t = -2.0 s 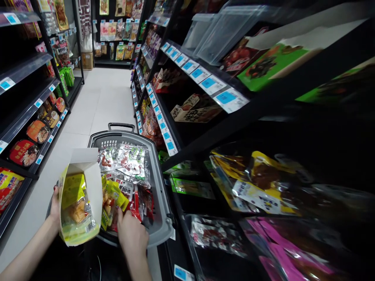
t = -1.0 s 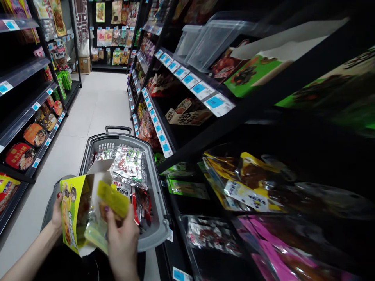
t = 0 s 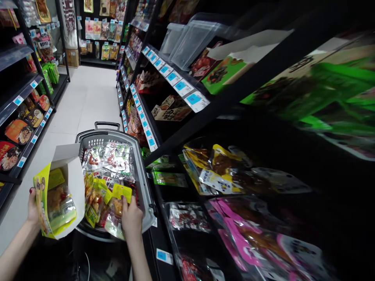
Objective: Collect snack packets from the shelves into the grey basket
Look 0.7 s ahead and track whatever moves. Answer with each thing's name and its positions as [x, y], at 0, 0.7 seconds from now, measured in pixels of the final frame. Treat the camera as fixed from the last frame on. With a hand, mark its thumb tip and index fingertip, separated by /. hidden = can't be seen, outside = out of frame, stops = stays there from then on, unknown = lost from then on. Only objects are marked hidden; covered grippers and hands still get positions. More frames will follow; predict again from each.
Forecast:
yellow-topped clear snack packet: [118, 210] [102, 204]
left hand: [35, 187]/[46, 179] [41, 190]/[53, 186]
right hand: [125, 197]/[124, 199] [117, 208]/[113, 204]

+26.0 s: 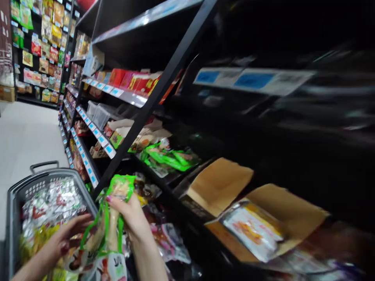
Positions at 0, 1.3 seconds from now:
green-edged chicken foot packet: [116, 226] [114, 250]
right hand: [110, 194]/[112, 192] [109, 248]/[107, 250]

